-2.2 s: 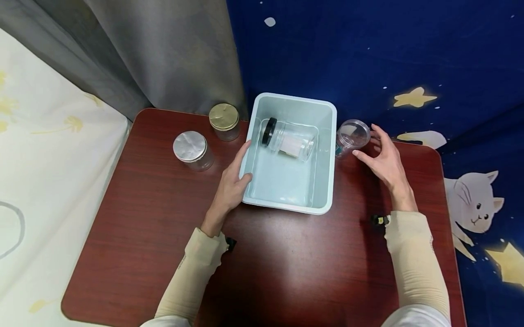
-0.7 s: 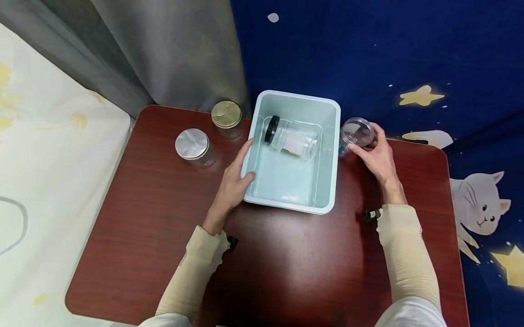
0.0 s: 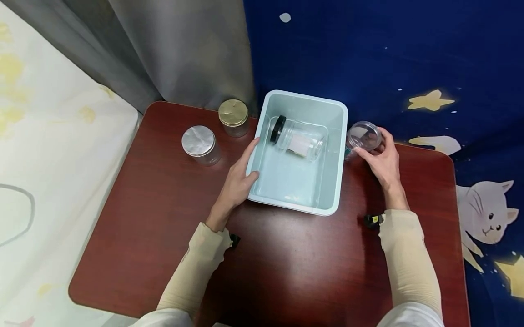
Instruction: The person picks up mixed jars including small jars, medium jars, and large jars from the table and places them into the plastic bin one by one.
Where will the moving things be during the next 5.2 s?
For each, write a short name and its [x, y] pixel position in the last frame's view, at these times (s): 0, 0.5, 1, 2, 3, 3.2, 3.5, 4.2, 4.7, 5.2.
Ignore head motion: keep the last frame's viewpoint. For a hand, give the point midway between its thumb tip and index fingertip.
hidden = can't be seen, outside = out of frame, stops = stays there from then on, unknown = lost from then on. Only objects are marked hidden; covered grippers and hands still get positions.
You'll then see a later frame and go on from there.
clear plastic jar with clear lid and teal label: [361, 140] [364, 141] [365, 146] [371, 147] [374, 147] [374, 148] [376, 147] [378, 148] [380, 143] [377, 143]
right hand: [362, 137] [365, 138] [366, 140] [374, 140] [377, 138] [377, 139] [381, 138] [383, 139] [383, 134] [379, 134]

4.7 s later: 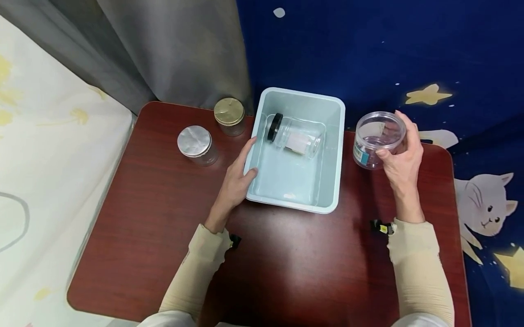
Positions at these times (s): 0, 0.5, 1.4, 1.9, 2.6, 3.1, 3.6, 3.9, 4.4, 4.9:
clear plastic jar with clear lid and teal label: [378, 140] [375, 140] [364, 138] [359, 139] [342, 136] [329, 135] [318, 133] [312, 136] [305, 143] [301, 149]
right hand: [381, 130] [377, 130] [362, 128] [354, 130] [335, 132] [320, 132] [306, 131] [299, 137] [286, 142] [279, 148]

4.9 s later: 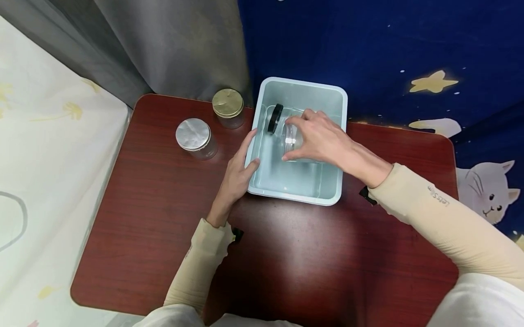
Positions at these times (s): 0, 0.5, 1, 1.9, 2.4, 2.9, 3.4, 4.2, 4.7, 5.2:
clear plastic jar with clear lid and teal label: [303, 142] [300, 145] [297, 147] [296, 157] [295, 158] [293, 169] [292, 178] stops
right hand: [280, 141] [277, 142] [274, 145] [272, 153] [271, 155] [271, 154] [272, 154] [275, 151] [277, 150] [280, 148]

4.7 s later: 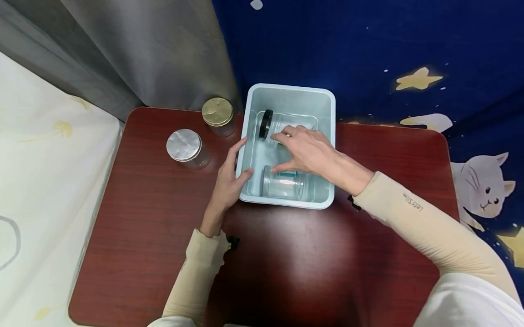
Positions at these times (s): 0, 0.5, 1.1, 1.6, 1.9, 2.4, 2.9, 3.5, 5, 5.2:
left hand: [243, 153] [245, 153] [240, 150] [232, 152] [229, 152] [219, 152] [210, 151] [202, 153] [189, 151] [188, 152]
right hand: [267, 155] [270, 153] [278, 146] [284, 148] [291, 147] [306, 146] [318, 144] [328, 144] [324, 151] [324, 152]

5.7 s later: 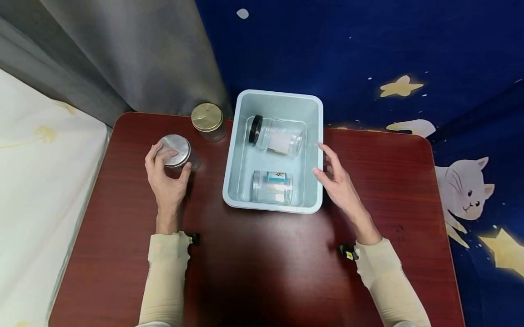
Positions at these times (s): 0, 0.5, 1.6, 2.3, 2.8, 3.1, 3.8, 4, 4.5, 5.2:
left hand: [176, 158] [175, 155] [174, 153] [174, 153] [176, 153] [173, 152] [168, 152] [168, 151] stops

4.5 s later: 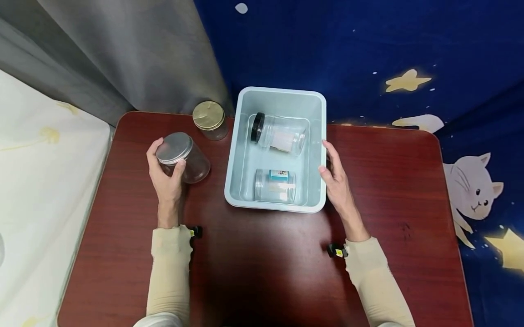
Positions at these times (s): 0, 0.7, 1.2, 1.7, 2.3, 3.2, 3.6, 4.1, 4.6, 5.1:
large clear jar with silver lid: [183, 158] [184, 162] [184, 161] [184, 159] [183, 155] [191, 146] [197, 136] [207, 137] [211, 133] [227, 130]
left hand: [167, 149] [169, 147] [169, 146] [170, 143] [169, 140] [180, 128] [187, 121] [200, 121] [207, 118] [224, 117]

